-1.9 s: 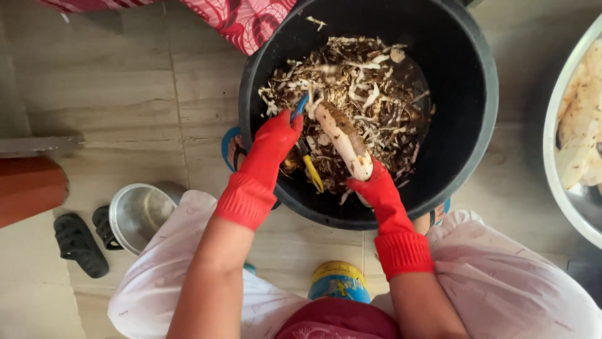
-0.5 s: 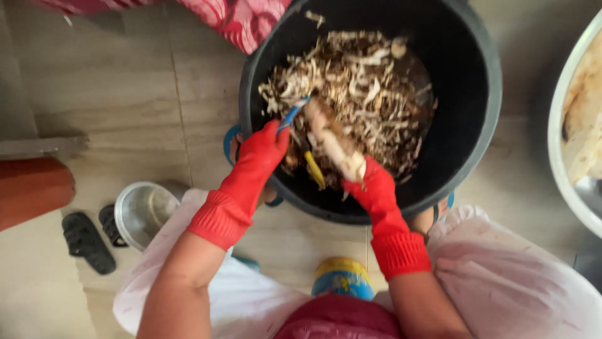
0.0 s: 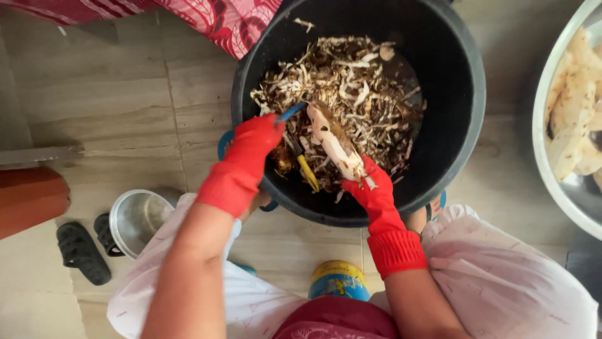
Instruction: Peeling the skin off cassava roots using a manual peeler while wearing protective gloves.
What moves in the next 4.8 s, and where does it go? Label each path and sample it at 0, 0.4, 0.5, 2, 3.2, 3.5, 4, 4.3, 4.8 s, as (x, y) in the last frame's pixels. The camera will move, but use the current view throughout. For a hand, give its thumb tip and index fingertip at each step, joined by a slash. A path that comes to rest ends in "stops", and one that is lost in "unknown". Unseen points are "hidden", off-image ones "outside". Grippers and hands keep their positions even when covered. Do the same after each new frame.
long curved cassava root: (342, 153) (345, 153) (346, 158) (346, 149) (350, 157) (351, 161) (343, 167) (344, 165) (340, 170)
blue peeler: (289, 113) (329, 143) (310, 117) (342, 159) (303, 112) (302, 116) (305, 117) (305, 117) (328, 149)
left hand: (287, 122)/(279, 117) (318, 147)/(314, 138) (307, 133)/(303, 127) (327, 165)/(318, 163) (301, 128)/(292, 126) (303, 125)/(296, 123) (299, 125)/(292, 122) (302, 126)/(295, 123) (314, 164)/(303, 162)
right hand: (347, 186)/(353, 158) (351, 186)/(357, 157) (351, 186)/(358, 157) (350, 168)/(363, 148) (358, 178)/(365, 155) (359, 175)/(366, 157) (357, 177)/(361, 162) (359, 166)/(359, 162) (354, 182)/(359, 169)

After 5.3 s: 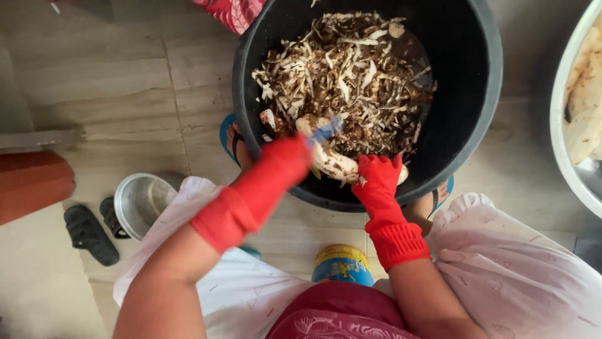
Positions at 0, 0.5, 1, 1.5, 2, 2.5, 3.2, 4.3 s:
long curved cassava root: (340, 167) (342, 145) (344, 133) (384, 122) (515, 173) (497, 181) (466, 183) (424, 170)
blue peeler: (322, 133) (294, 107) (291, 86) (304, 97) (350, 77) (360, 94) (354, 126) (392, 152)
left hand: (311, 150)/(301, 147) (309, 120)/(297, 118) (317, 106)/(314, 110) (337, 110)/(334, 99) (348, 118)/(336, 98) (347, 142)/(342, 128) (351, 158)/(345, 141) (369, 178)/(363, 149)
right hand: (354, 173)/(360, 159) (353, 174)/(359, 154) (399, 135)/(408, 116) (414, 111)/(413, 94) (500, 161)/(552, 138) (461, 177)/(516, 149) (425, 179)/(486, 149) (389, 178)/(443, 138)

